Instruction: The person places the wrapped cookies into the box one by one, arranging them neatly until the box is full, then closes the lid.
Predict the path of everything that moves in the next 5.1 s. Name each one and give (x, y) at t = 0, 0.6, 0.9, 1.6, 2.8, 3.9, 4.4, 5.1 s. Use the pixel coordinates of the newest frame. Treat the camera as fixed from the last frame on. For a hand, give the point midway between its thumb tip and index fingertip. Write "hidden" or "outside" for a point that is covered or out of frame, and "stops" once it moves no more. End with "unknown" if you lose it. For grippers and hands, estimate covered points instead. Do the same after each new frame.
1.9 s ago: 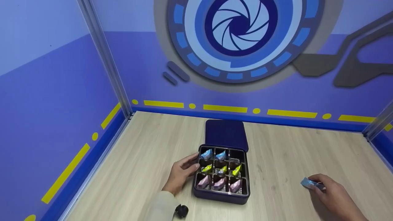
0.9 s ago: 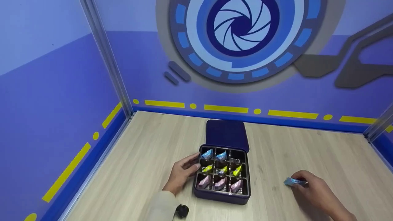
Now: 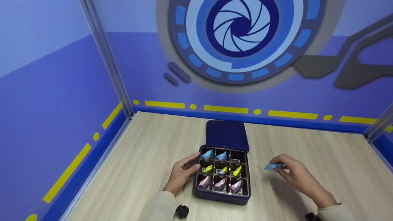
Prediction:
blue wrapped cookie: (273, 166) (259, 157) (251, 154) (242, 155) (238, 158) stops
left hand: (202, 161) (202, 161) (202, 161) (202, 161) (202, 161) (202, 161) (197, 152) (208, 133)
right hand: (274, 170) (260, 160) (254, 157) (243, 157) (239, 161) (237, 159) (245, 140) (243, 135)

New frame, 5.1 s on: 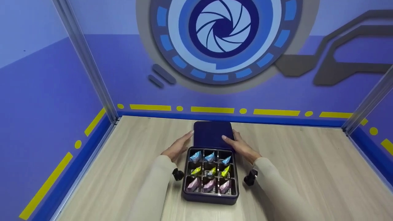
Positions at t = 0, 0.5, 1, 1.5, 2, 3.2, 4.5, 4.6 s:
dark blue square tin lid: (213, 135) (214, 134) (215, 132) (214, 125) (217, 135) (216, 165) (215, 169) (215, 169)
left hand: (195, 135) (205, 138) (199, 130) (195, 125) (198, 136) (197, 164) (198, 169) (197, 169)
right hand: (231, 135) (228, 135) (232, 133) (233, 129) (237, 138) (237, 165) (234, 170) (234, 170)

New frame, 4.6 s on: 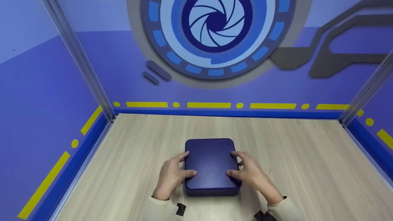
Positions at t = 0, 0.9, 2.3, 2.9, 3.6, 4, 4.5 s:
left hand: (194, 164) (194, 164) (194, 154) (194, 154) (193, 172) stops
right hand: (231, 164) (230, 163) (229, 151) (230, 152) (234, 170) stops

